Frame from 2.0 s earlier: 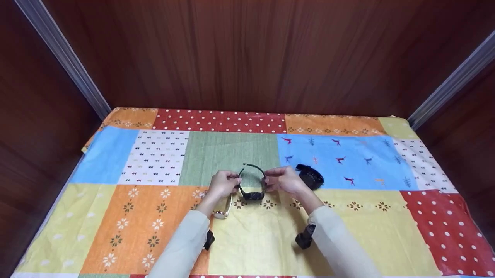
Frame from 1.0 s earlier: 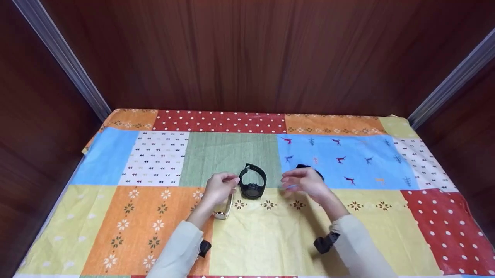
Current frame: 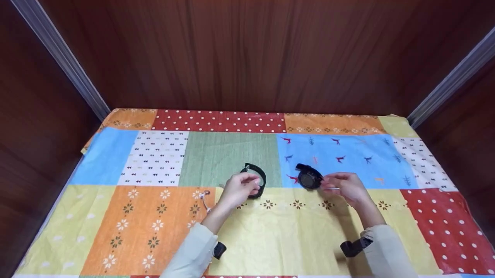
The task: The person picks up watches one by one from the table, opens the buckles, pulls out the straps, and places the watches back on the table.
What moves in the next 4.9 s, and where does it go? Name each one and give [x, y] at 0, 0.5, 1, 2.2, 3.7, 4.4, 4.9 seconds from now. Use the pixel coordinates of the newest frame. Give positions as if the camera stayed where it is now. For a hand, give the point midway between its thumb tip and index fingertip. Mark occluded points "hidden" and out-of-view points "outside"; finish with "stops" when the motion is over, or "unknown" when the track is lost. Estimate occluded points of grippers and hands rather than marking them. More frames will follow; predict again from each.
chunky black sports watch: [309, 177] [309, 177] [309, 177] [309, 177] [307, 183] [304, 181] [294, 172]
left hand: [264, 177] [273, 179] [285, 179] [299, 174] [300, 175] [298, 176] [286, 167]
right hand: [327, 176] [329, 179] [328, 181] [326, 182] [324, 183] [321, 180] [312, 169]

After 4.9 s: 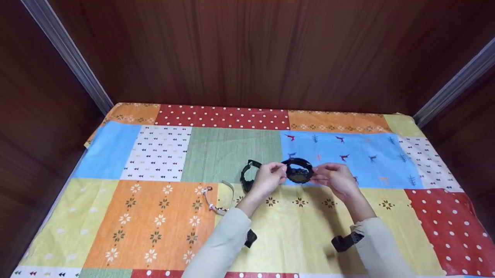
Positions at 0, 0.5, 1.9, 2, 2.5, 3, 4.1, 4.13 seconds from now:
chunky black sports watch: [299, 171] [283, 169] [277, 165] [277, 166] [275, 169] [274, 173] stops
left hand: [290, 165] [274, 163] [270, 156] [270, 157] [269, 162] [268, 166] [275, 166] [275, 166]
right hand: [316, 167] [301, 164] [295, 159] [295, 159] [293, 163] [291, 166] [283, 166] [283, 166]

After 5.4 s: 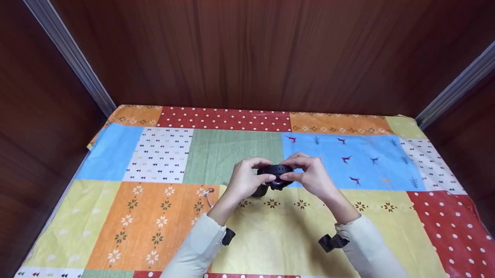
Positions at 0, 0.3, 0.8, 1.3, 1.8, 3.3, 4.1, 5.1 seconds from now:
right hand: [283, 167] [284, 167] [282, 170] [285, 168] [290, 167] [298, 168] stops

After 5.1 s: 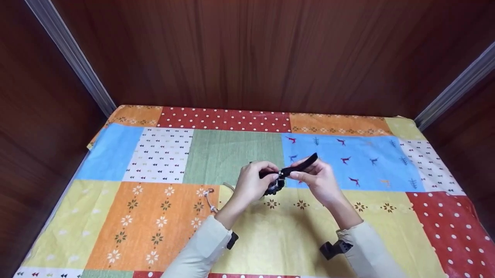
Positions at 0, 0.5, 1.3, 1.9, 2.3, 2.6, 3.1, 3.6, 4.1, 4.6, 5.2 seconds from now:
left hand: [283, 170] [284, 171] [282, 171] [279, 171] [278, 174] [279, 175] [279, 176] [274, 175] [272, 172] stops
right hand: [295, 168] [293, 168] [293, 167] [293, 166] [291, 170] [292, 171] [293, 169] [293, 167] [293, 165] [289, 169] [286, 176]

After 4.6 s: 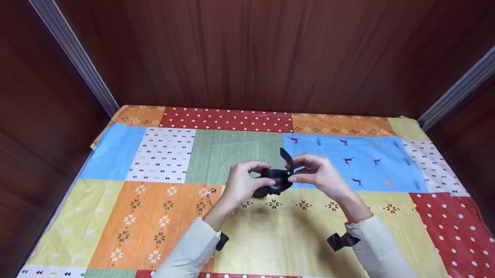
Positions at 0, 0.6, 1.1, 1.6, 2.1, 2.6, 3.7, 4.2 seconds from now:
right hand: [291, 170] [288, 176] [286, 178] [287, 177] [290, 178] [287, 176] stops

